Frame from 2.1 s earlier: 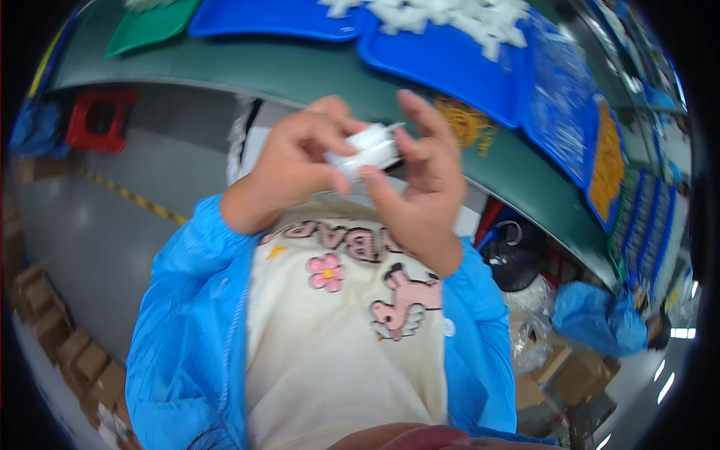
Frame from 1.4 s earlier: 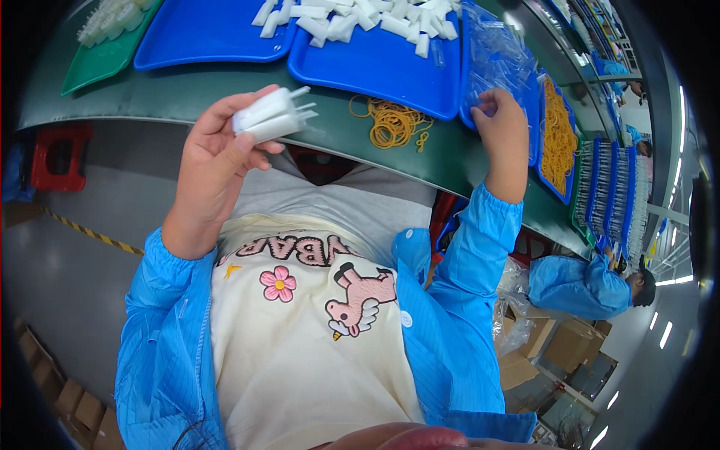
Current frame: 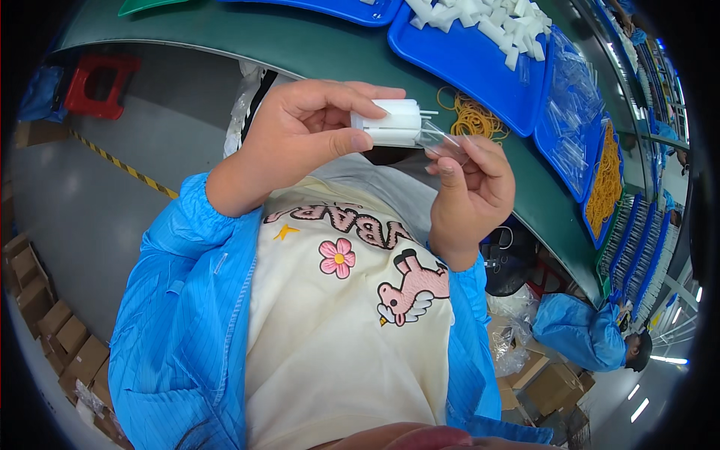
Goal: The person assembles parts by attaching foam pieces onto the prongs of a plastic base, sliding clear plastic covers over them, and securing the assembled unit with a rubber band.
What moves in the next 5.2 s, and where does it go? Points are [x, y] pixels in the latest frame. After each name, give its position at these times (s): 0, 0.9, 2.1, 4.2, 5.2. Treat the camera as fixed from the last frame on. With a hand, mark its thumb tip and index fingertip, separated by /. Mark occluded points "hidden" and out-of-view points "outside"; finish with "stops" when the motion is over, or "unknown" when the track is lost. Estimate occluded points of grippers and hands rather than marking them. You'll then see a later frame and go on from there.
pronged plastic base filled with white foam: [388, 123] [369, 136] [391, 135] [385, 134] [370, 142]
clear plastic covers: [441, 141] [415, 145] [432, 136] [448, 143] [415, 147]
left hand: [369, 141]/[381, 114] [347, 147]/[363, 132] [368, 155]/[393, 138] [362, 157]/[386, 117] [350, 159]/[373, 143]
right hand: [436, 161]/[459, 142] [419, 162]/[435, 146] [423, 148]/[447, 126] [446, 156]/[465, 132] [403, 168]/[426, 143]

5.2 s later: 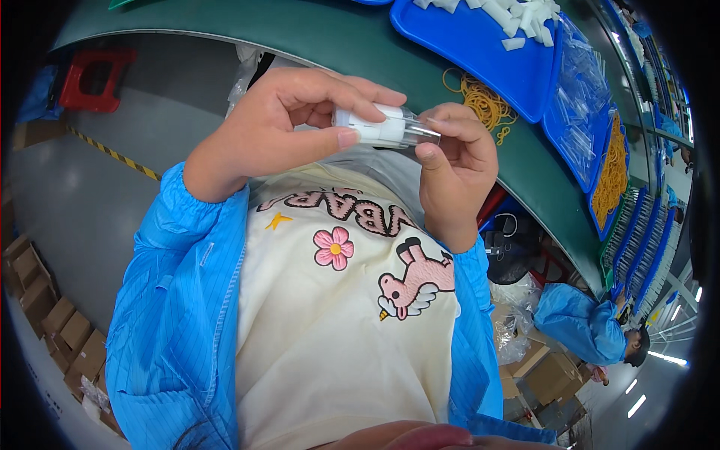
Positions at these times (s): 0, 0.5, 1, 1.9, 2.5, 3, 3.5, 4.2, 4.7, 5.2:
pronged plastic base filled with white foam: [374, 125] [375, 123] [371, 121] [374, 123] [392, 123] [304, 65] [338, 95] [399, 128] [384, 145] [382, 114]
clear plastic covers: [421, 130] [418, 135] [417, 131] [432, 131] [410, 118] hidden hidden hidden hidden hidden
yellow rubber band: hidden hidden hidden hidden hidden hidden [483, 118] [444, 113] [367, 182] [414, 127]
left hand: [352, 143]/[376, 125] [359, 120]/[349, 113] [375, 126]/[348, 110] [347, 121]/[375, 96] [371, 145]/[389, 114] [296, 88]/[336, 21] [364, 120]/[371, 89] [417, 157]/[434, 127] [375, 183]/[404, 156] [404, 170]/[412, 116]
right hand: [408, 152]/[433, 126] [413, 157]/[441, 134] [414, 153]/[440, 130] [427, 146]/[451, 125] [408, 135]/[439, 106] [502, 125]/[511, 116] [478, 123]/[489, 119] [456, 111]/[461, 110] [400, 183]/[397, 181] [465, 91]/[475, 101]

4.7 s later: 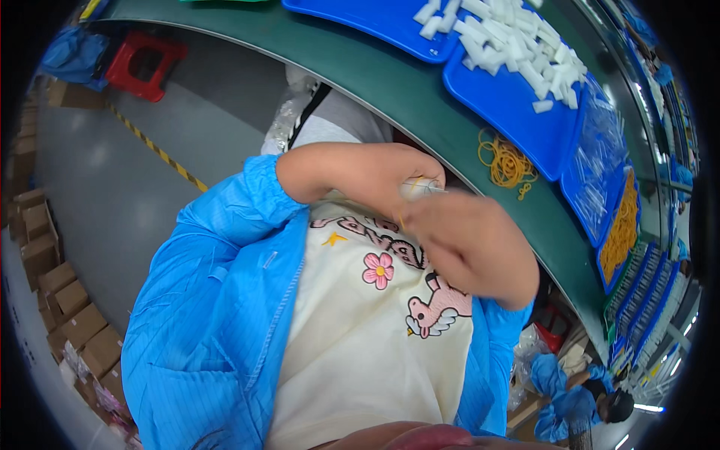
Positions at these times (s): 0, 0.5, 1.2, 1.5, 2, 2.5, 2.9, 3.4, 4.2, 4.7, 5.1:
pronged plastic base filled with white foam: [420, 189] [430, 164] [407, 161] [418, 153] [425, 151] [425, 153] [424, 156] [422, 157] [422, 186] [422, 180] [404, 216]
yellow rubber band: [403, 219] [451, 177] hidden hidden hidden hidden hidden hidden hidden hidden hidden
yellow rubber band: hidden hidden hidden hidden hidden [476, 167] [476, 167] [475, 168] [459, 193] [461, 195] [468, 225]
left hand: [408, 221]/[435, 201] [438, 213]/[450, 168] [411, 197]/[429, 149] [420, 188]/[439, 148] [430, 185]/[446, 149] [431, 193]/[449, 155] [432, 189]/[446, 156] [431, 190]/[445, 156] [424, 221]/[446, 192] [421, 212]/[448, 180] [378, 259]/[414, 242]
right hand: [433, 223]/[431, 222] [495, 150]/[503, 159] [606, 152]/[616, 134] [499, 159]/[508, 148] [503, 154]/[508, 149] [491, 172]/[502, 157] [468, 187]/[477, 176] [468, 188]/[477, 180] [457, 200]/[468, 195] [463, 205]/[473, 197] [516, 210]/[497, 235]

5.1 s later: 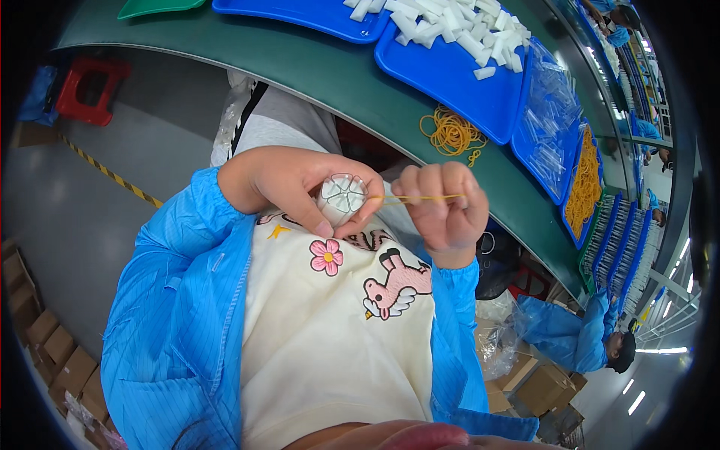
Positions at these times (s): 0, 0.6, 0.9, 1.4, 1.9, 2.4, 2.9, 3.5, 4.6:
pronged plastic base filled with white foam: [341, 197] [355, 159] [372, 153] outside outside outside outside outside outside
yellow rubber band: [414, 198] [387, 181] [381, 149] outside hidden hidden hidden hidden hidden
white foam piece: [485, 73] [485, 73] [485, 73] [485, 73] [485, 73] [485, 73] [485, 73] [477, 83] [502, 79]
left hand: [327, 246]/[362, 224] [378, 200]/[381, 158] [360, 161]/[410, 98] outside outside outside outside outside outside
right hand: [464, 177]/[449, 204] [426, 224]/[435, 224] [366, 178]/[379, 130] [447, 167]/[458, 167] [485, 160]/[486, 167] [474, 149]/[479, 152] [504, 147]/[511, 146] [478, 95]/[479, 84] [496, 93]/[503, 80]

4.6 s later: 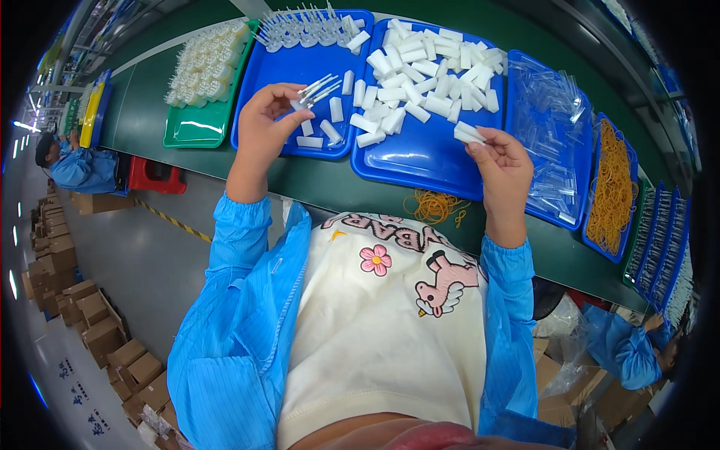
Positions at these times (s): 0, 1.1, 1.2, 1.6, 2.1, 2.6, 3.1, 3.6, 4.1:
clear pronged plastic base: [312, 94] [372, 142] [354, 135] [340, 133] [371, 141] [387, 150] [346, 131] [353, 138] [387, 153]
white foam piece: [469, 135] [384, 144] [365, 136] [358, 138] [385, 151] [398, 163] hidden hidden hidden
white foam piece: hidden [418, 111] [417, 111] [433, 116] [451, 135] [431, 149] [360, 129] [366, 144] [396, 159]
white foam piece: hidden hidden hidden hidden hidden hidden hidden [433, 129] [429, 152]
left hand: [309, 117]/[300, 92] [372, 159]/[374, 135] [356, 149]/[356, 131] [340, 142]/[341, 115] [368, 157]/[373, 126] [379, 163]/[383, 136] [345, 142]/[344, 119] [350, 146]/[352, 127] [377, 166]/[387, 141]
right hand: [472, 147]/[479, 129] [441, 132]/[443, 118] [428, 124]/[429, 109] [440, 123]/[440, 113] [463, 137]/[467, 130] [443, 161]/[447, 145] [417, 132]/[414, 116] [440, 139]/[438, 126] [437, 165]/[437, 148]

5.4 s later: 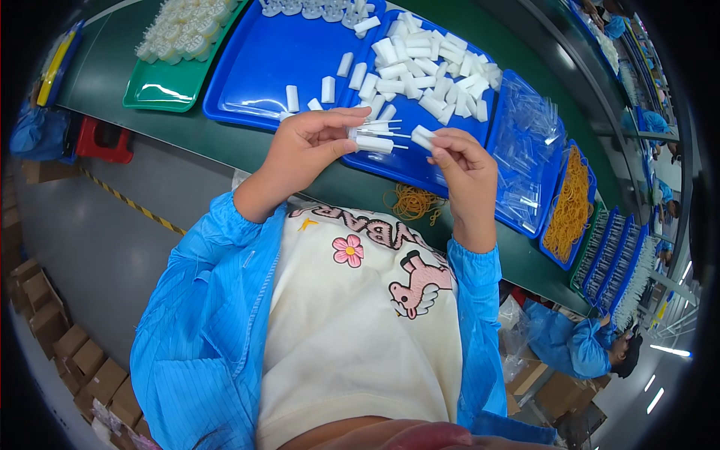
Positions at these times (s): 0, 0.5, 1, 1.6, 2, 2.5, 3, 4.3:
clear pronged plastic base: [367, 136] [375, 148] [365, 150] [360, 147] [349, 136] [341, 128] [368, 143] [391, 149]
white foam piece: [375, 144] [385, 160] hidden hidden hidden hidden hidden hidden
white foam piece: [425, 138] [407, 154] [377, 148] [370, 147] [358, 137] [349, 137] [373, 157] hidden
white foam piece: hidden hidden hidden hidden hidden [428, 128] [422, 147] [398, 152]
left hand: [350, 145]/[363, 122] [363, 164]/[381, 130] [352, 163]/[367, 135] [346, 162]/[357, 136] [337, 153]/[344, 128] [332, 138]/[337, 112] [352, 156]/[361, 128] [377, 155]/[388, 134]
right hand: [435, 154]/[438, 139] [418, 168]/[419, 149] [391, 158]/[388, 143] [397, 143]/[400, 144] [415, 124]/[418, 121] [431, 136]/[433, 125] [431, 160]/[439, 148] [518, 160]/[521, 154]

